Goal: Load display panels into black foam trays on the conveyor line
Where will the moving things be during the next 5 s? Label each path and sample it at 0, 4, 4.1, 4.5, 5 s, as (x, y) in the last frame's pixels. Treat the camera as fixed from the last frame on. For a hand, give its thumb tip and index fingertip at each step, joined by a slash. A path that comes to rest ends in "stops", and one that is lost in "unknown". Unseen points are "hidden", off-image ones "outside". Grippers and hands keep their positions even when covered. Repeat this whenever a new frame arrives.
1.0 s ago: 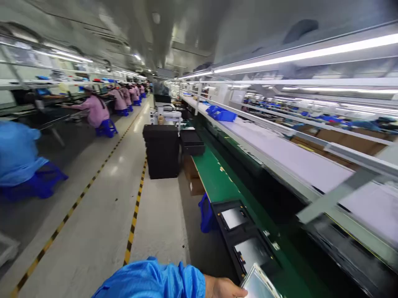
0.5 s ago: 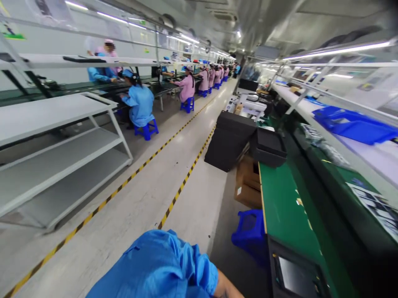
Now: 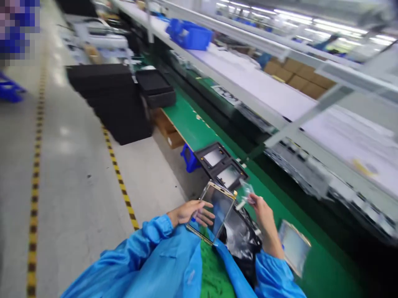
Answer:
gold-framed glass touch panel: (212, 213) hidden (232, 240) (268, 244) hidden

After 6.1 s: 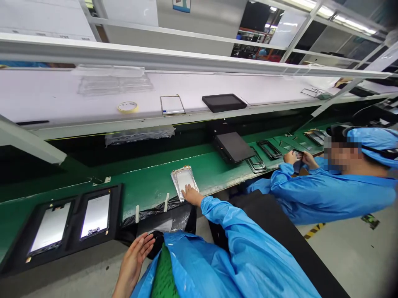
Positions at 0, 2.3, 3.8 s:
gold-framed glass touch panel: (185, 182) (166, 214) (151, 255)
left hand: (144, 239)/(146, 234) (166, 216)/(164, 207) (136, 269)/(147, 250)
right hand: (188, 196)/(182, 190) (205, 174)/(206, 172) (167, 219)/(170, 219)

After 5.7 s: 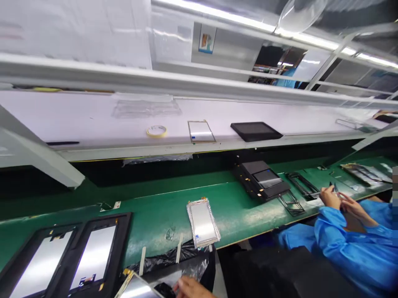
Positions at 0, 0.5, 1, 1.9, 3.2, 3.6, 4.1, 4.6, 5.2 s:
gold-framed glass touch panel: hidden (209, 152) (201, 129) (197, 129) stops
gold-framed glass touch panel: (203, 222) (203, 222) (203, 222) (203, 222) (203, 222) (203, 222) (199, 225) (168, 285) outside
right hand: (175, 283)/(170, 291) (225, 160)/(225, 151) (208, 131)/(209, 131) (196, 247)/(196, 229) (198, 238)/(196, 223) (195, 236)/(195, 221) (208, 237)/(204, 221) outside outside

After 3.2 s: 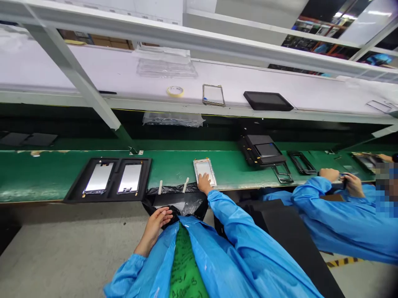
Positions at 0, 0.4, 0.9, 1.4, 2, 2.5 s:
gold-framed glass touch panel: (205, 172) (205, 172) (203, 173) (179, 196) (168, 215) (160, 227)
left hand: (168, 211)/(168, 209) (166, 210)/(166, 209) (180, 194)/(182, 193) (171, 193)/(180, 192) (158, 210)/(171, 206) (154, 234)/(163, 221)
right hand: (201, 184)/(200, 175) (199, 182)/(200, 173) (209, 180)/(207, 171) (178, 227)/(174, 207) (171, 210)/(172, 212) (198, 187)/(201, 183)

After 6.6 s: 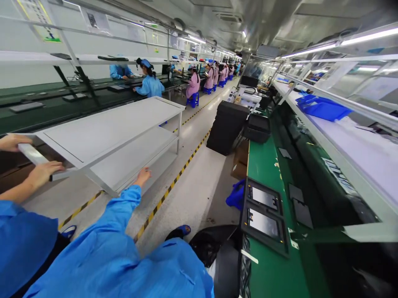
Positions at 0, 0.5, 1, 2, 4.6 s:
white shelf cart: (121, 141) (123, 137) (125, 134) (113, 119) hidden

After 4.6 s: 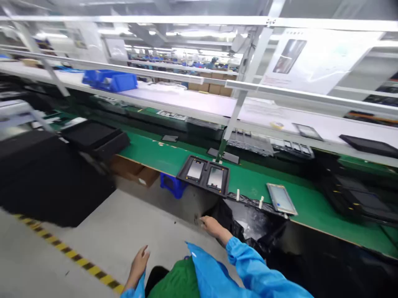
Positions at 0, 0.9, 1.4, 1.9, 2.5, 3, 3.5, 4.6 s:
glossy black display panel: (231, 157) (239, 156) (243, 155) (239, 162) (234, 174) (221, 174) (218, 179) (219, 183)
glossy black display panel: (215, 152) hidden hidden (196, 145) (189, 149) (176, 146) (182, 147) (197, 164)
right hand: (204, 226)/(200, 220) (238, 167)/(236, 163) (247, 164)/(244, 163) unknown

